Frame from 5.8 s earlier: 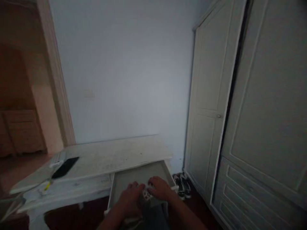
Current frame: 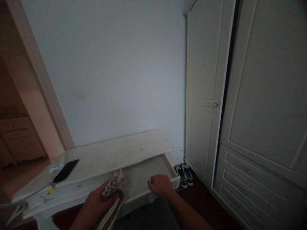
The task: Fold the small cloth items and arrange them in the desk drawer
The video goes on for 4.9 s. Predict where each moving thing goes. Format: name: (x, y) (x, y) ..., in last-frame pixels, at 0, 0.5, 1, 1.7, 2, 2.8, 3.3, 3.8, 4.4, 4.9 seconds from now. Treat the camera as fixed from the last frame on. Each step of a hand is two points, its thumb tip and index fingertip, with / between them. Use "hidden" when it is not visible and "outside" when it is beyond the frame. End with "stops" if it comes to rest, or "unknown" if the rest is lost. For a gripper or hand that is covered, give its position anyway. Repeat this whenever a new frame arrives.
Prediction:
brown and cream patterned cloth: (112, 197) (140, 196) (137, 196) (126, 189) (138, 178) (136, 182) (180, 190) (183, 175) (165, 159) (183, 172)
left hand: (117, 193)/(117, 184) (138, 205)/(137, 194) (133, 210)/(137, 185) (130, 179)/(130, 179) (137, 171)/(136, 163) (138, 201)/(135, 198) (137, 201)/(133, 199) stops
right hand: (148, 181)/(152, 183) (149, 180)/(153, 183) (150, 179)/(152, 182) (149, 173)/(151, 175) (132, 184)/(132, 167) (136, 189)/(138, 176) (179, 193)/(178, 179) (183, 175)/(186, 170) (165, 153)/(167, 150) (179, 164)/(179, 170)

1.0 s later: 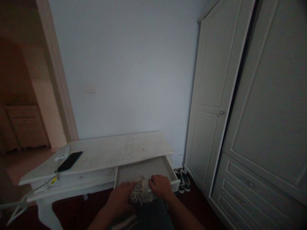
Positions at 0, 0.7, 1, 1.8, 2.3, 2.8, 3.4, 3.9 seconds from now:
brown and cream patterned cloth: (136, 195) (126, 186) (139, 176) (136, 181) (178, 194) (183, 179) (166, 162) (183, 176)
left hand: (132, 208)/(136, 184) (131, 177)/(130, 177) (139, 170)/(137, 162) (137, 200)/(133, 197) (135, 200)/(131, 198) stops
right hand: (149, 180)/(152, 183) (150, 173)/(151, 175) (134, 181)/(134, 165) (136, 188)/(138, 175) (177, 197)/(177, 184) (183, 180)/(186, 175) (167, 155)/(169, 153) (180, 168)/(180, 175)

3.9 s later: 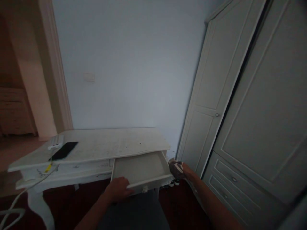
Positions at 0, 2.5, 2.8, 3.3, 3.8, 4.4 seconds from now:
brown and cream patterned cloth: (177, 170) hidden (171, 161) (145, 190) (134, 179) (116, 179)
left hand: (131, 189)/(126, 187) (129, 195)/(124, 192) (129, 196)/(125, 192) (127, 196)/(131, 184) (124, 178)/(125, 170) (113, 186)/(114, 171)

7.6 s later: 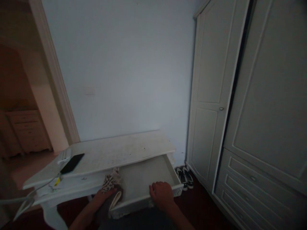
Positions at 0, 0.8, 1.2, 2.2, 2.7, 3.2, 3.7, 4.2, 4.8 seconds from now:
brown and cream patterned cloth: (112, 189) (103, 193) (97, 195) (148, 195) (147, 193) (145, 191) (145, 197) (148, 197) (145, 193)
right hand: (151, 185)/(153, 190) (150, 185)/(152, 190) (150, 186)/(152, 190) (154, 191)/(154, 191) (154, 188)/(154, 191) (154, 186)/(154, 191) (154, 188)/(154, 191) (155, 189)/(154, 191) (155, 187)/(152, 180)

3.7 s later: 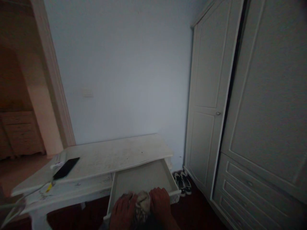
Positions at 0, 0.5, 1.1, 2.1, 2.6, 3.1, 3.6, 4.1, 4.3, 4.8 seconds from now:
brown and cream patterned cloth: (141, 205) (145, 205) (142, 201) (155, 197) (148, 211) (122, 223) (137, 218) (176, 195) (147, 210) outside
left hand: (127, 215)/(137, 198) (132, 213)/(140, 197) (140, 217)/(141, 200) (131, 190)/(130, 178) (131, 201)/(130, 206) (131, 192)/(131, 202) (133, 196)/(131, 206) (134, 199)/(131, 208) (132, 197)/(131, 206) (132, 195)/(131, 207)
right hand: (151, 195)/(151, 198) (152, 196)/(151, 198) (152, 194)/(150, 186) (159, 209)/(158, 190) (157, 219)/(154, 201) outside/(122, 215) (146, 227)/(143, 206) (172, 204)/(178, 198) (152, 216)/(153, 203) outside/(122, 216)

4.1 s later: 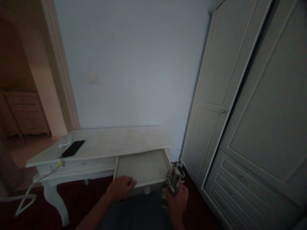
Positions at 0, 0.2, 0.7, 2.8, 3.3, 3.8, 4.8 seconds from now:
brown and cream patterned cloth: (173, 181) (146, 190) (120, 204) (171, 180) (171, 180) (158, 191) hidden
right hand: (169, 187)/(174, 183) (150, 195)/(152, 185) (122, 207)/(123, 192) (167, 182)/(165, 177) (166, 181)/(165, 177) (157, 197)/(159, 183) unknown

